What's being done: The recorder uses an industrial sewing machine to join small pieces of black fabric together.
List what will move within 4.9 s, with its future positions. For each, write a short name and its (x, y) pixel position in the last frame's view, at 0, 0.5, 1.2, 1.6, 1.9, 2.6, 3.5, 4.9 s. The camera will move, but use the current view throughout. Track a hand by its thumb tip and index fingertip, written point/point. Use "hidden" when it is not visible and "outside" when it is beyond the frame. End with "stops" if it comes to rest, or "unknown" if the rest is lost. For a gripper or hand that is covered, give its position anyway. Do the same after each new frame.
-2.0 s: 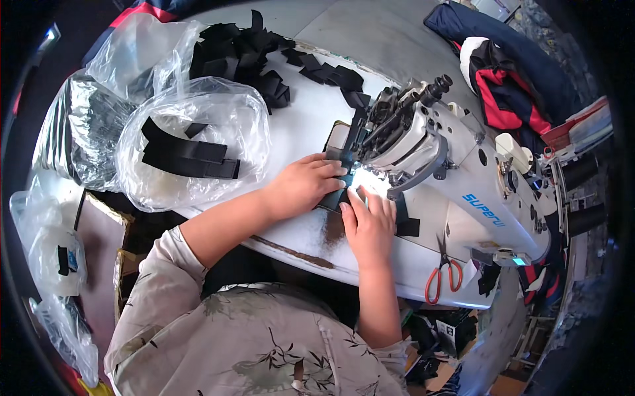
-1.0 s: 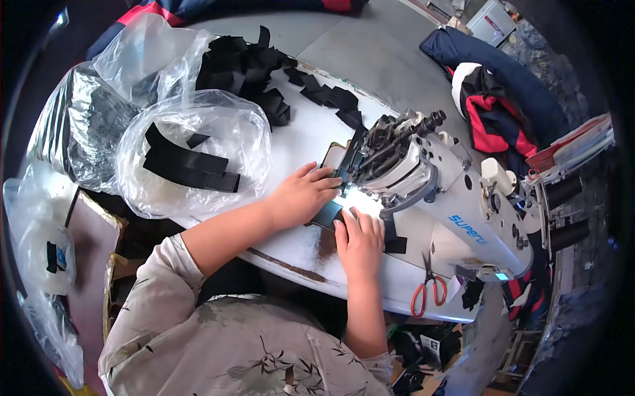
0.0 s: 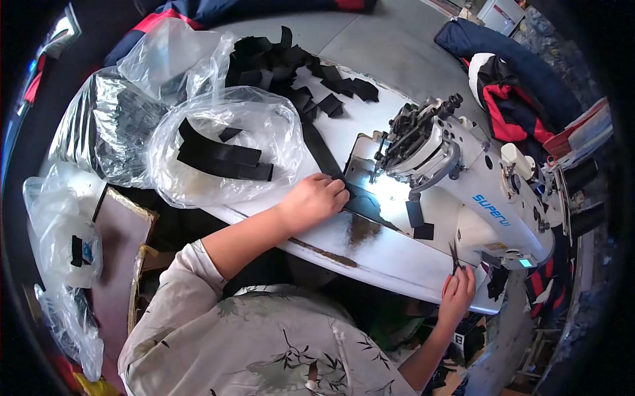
red-handled scissors: (456, 267) (452, 275) (374, 236) (379, 234) (378, 239) (387, 254) (461, 266) (455, 263)
black fabric strip: (323, 154) (327, 157) (324, 165) (321, 163) (347, 161) (343, 167) hidden hidden
left hand: (337, 202)/(335, 198) (342, 197)/(336, 194) (344, 198)/(339, 194) (344, 198)/(340, 195) (343, 197)/(340, 191) (329, 202)/(327, 193) (266, 76)/(265, 61) (358, 226)/(365, 209)
right hand: (453, 278)/(457, 270) (443, 282)/(446, 276) (377, 234)/(367, 225) (378, 231)/(374, 223) (370, 242)/(376, 223) (374, 261)/(389, 234) (456, 268)/(467, 259) (415, 210)/(425, 210)

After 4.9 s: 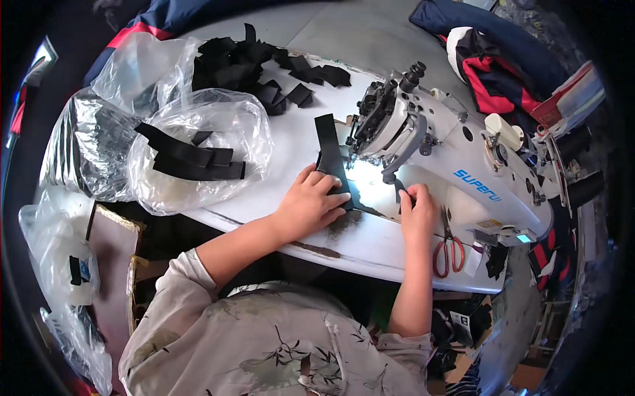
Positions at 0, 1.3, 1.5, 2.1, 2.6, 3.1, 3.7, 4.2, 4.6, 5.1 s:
black fabric strip: (331, 156) (330, 155) (330, 161) (338, 156) (340, 158) (338, 158) (338, 153) (344, 146) stops
small black fabric patch: (400, 191) (372, 196) (358, 190) (347, 194) (339, 197) (336, 199) (335, 192) (338, 181) stops
left hand: (339, 215)/(345, 197) (338, 206)/(344, 187) (336, 205)/(342, 190) (331, 191)/(334, 178) (332, 190)/(336, 181) (331, 190)/(335, 181) (328, 184)/(336, 175) (331, 172)/(338, 167) (332, 172)/(339, 166) (334, 181)/(337, 176)
right hand: (400, 193)/(410, 192) (378, 207)/(381, 198) (375, 204)/(376, 192) (363, 208)/(359, 197) (354, 208)/(348, 199) (351, 213)/(349, 201) (350, 207)/(347, 196) (350, 197)/(349, 186) stops

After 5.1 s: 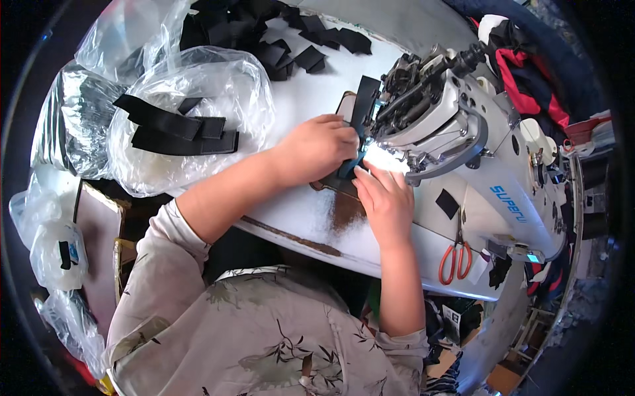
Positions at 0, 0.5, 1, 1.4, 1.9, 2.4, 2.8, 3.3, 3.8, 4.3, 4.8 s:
black fabric strip: (360, 121) (362, 115) (364, 118) (364, 111) (369, 105) (371, 98) (304, 109) (285, 131) (293, 117) (295, 111) (354, 192)
left hand: (343, 163)/(347, 157) (341, 172)/(347, 159) (340, 171)/(347, 157) (343, 164)/(351, 153) (343, 151)/(353, 145) (344, 144)/(354, 138) (335, 160)/(341, 153) (336, 162)/(342, 157) (334, 154)/(348, 147) (336, 146)/(354, 139) (326, 189)/(345, 179)

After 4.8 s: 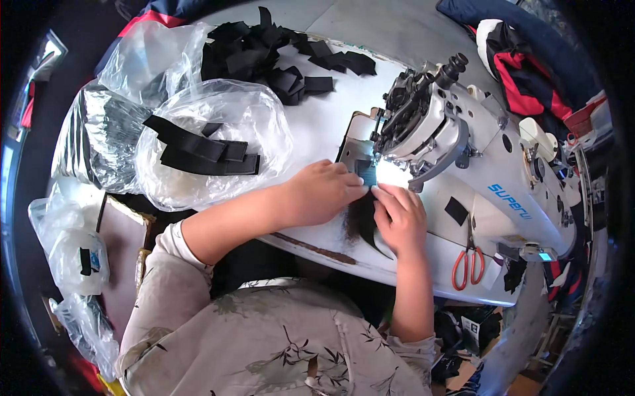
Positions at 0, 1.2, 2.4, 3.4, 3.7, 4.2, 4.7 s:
black fabric strip: (366, 206) (359, 191) (390, 174) (368, 134) (373, 131) (340, 130) (334, 194)
left hand: (340, 204)/(358, 194) (344, 167)/(365, 163) (348, 175)/(361, 167) (358, 156)/(362, 137) (362, 152)/(360, 138) (302, 145)/(315, 126) (305, 254)/(320, 240)
right hand: (380, 203)/(377, 192) (369, 224)/(359, 207) (390, 198)/(392, 187) (386, 199)/(400, 180) (390, 194)/(403, 176) (390, 194)/(401, 178) (350, 234)/(346, 221)

